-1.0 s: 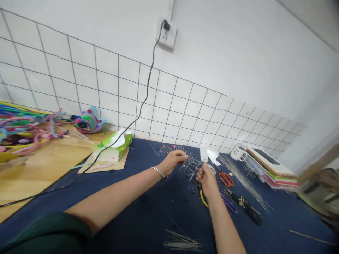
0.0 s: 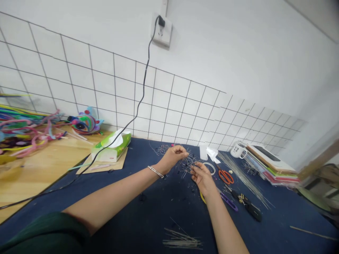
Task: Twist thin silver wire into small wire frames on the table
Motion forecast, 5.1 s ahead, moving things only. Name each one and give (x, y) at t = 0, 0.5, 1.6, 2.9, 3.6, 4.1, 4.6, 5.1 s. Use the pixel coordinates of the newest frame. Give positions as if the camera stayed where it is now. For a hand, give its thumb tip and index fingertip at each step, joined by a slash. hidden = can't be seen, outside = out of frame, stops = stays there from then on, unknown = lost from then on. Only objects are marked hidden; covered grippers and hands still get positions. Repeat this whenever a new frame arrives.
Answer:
silver wire frame: (188, 166) (184, 165) (181, 155) (183, 159) (182, 157) (180, 161) (181, 164) (178, 162)
left hand: (188, 154)/(186, 154) (185, 155)/(182, 156) (175, 147)/(175, 149) (176, 149)/(178, 142) (178, 152)/(177, 149) (174, 156)/(176, 154) (171, 150)/(178, 141) (176, 164)/(181, 156)
right hand: (196, 167)/(197, 164) (190, 169)/(191, 164) (189, 159)/(190, 157) (189, 159)/(189, 162) (190, 160)/(189, 163) (192, 164)/(188, 165) (189, 162)/(190, 157) (182, 166)/(182, 157)

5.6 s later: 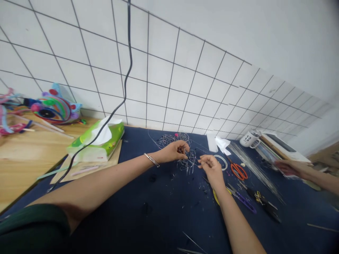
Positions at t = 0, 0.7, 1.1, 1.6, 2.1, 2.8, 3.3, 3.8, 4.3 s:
silver wire frame: (189, 162) (198, 160) (199, 160) (199, 159) (196, 159) (194, 160) (192, 161) (191, 167) (191, 161)
left hand: (187, 158)/(188, 152) (194, 162)/(194, 158) (193, 163)/(193, 157) (190, 153)/(194, 143) (193, 160)/(194, 148) (192, 157)/(190, 153) (185, 151)/(185, 147) (180, 161)/(191, 155) (181, 155)/(188, 151)
right hand: (203, 161)/(202, 161) (206, 160)/(204, 154) (210, 159)/(209, 156) (213, 159)/(212, 154) (208, 160)/(208, 156) (205, 162)/(207, 158) (210, 162)/(212, 158) (203, 167)/(204, 160) (205, 164)/(205, 159)

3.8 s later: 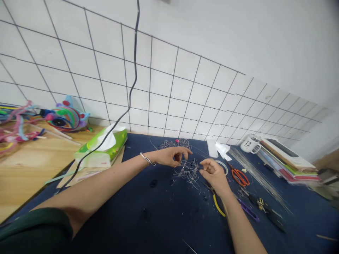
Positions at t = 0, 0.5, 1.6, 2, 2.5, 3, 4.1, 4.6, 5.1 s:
silver wire frame: (189, 171) (190, 166) (192, 165) (194, 163) (193, 161) (192, 163) (193, 161) (189, 164) (191, 165)
left hand: (179, 165)/(190, 159) (180, 160)/(187, 156) (187, 160)/(192, 159) (186, 160)/(192, 157) (189, 156)/(188, 149) (188, 154)/(186, 154) (183, 160)/(183, 160) (176, 160)/(179, 163) (181, 156)/(183, 151)
right hand: (201, 171)/(202, 164) (203, 169)/(203, 163) (197, 171)/(200, 159) (203, 167)/(203, 163) (205, 164)/(203, 164) (204, 164)/(199, 165) (204, 168)/(204, 167) (200, 170)/(200, 170) (201, 168)/(200, 168)

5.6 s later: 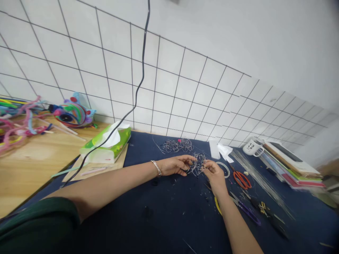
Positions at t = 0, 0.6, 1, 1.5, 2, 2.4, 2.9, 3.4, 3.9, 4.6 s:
silver wire frame: (197, 164) (202, 163) (197, 167) (199, 168) (201, 176) (192, 187) (194, 181) (195, 181) (195, 187) (196, 184)
left hand: (188, 170)/(195, 161) (189, 167)/(194, 161) (193, 174)/(198, 169) (194, 170)/(195, 170) (199, 184)/(199, 182) (196, 196)/(195, 193) (190, 187)/(188, 185) (190, 184)/(189, 173) (196, 192)/(195, 176) (187, 172)/(187, 173)
right hand: (204, 168)/(205, 167) (209, 166)/(210, 165) (202, 169)/(203, 168) (206, 170)/(206, 168) (206, 175)/(204, 175) (198, 184)/(197, 184) (202, 185)/(202, 183) (203, 184)/(202, 183) (199, 186)/(199, 186) (206, 179)/(203, 180)

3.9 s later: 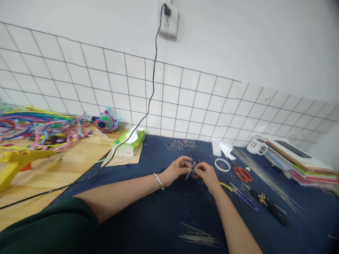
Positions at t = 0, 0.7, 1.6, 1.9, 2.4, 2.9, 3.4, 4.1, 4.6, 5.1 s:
silver wire frame: (192, 169) (193, 167) (191, 165) (191, 164) (190, 164) (192, 160) (193, 164) (191, 167) (191, 166) (194, 166)
left hand: (192, 170)/(192, 160) (185, 156)/(186, 158) (183, 152)/(184, 156) (183, 152)/(185, 155) (185, 158)/(186, 156) (183, 156)/(182, 154) (182, 158)/(183, 155) (185, 163)/(185, 160) (184, 158)/(184, 158) (186, 163)/(186, 163)
right hand: (196, 169)/(197, 170) (201, 164)/(200, 166) (199, 163)/(198, 166) (200, 163)/(199, 166) (198, 164)/(198, 166) (203, 164)/(205, 164) (202, 165)/(203, 166) (201, 168)/(201, 168) (202, 167)/(204, 166) (202, 166)/(203, 166)

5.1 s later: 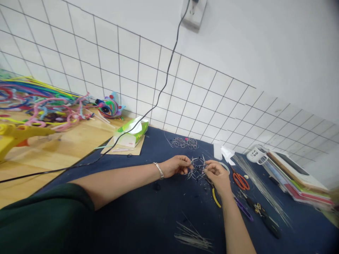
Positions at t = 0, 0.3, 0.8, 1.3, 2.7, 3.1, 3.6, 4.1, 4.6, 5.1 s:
silver wire frame: (198, 169) (197, 169) (200, 168) (199, 169) (198, 172) (198, 166) (200, 169) (204, 171) (199, 177) (202, 179)
left hand: (190, 164)/(190, 164) (189, 160)/(195, 163) (189, 164)/(192, 160) (193, 168)/(194, 164) (186, 167)/(191, 163) (189, 172)/(199, 153) (188, 179)/(199, 166) (193, 172)/(195, 173) (193, 177)/(193, 172) (191, 172)/(192, 174)
right hand: (206, 170)/(208, 170) (206, 171)/(206, 171) (209, 169)/(211, 169) (207, 170)/(209, 170) (210, 168)/(209, 167) (206, 160)/(204, 158) (210, 164)/(210, 162) (214, 168)/(214, 166) (210, 177)/(210, 173) (214, 179)/(215, 176)

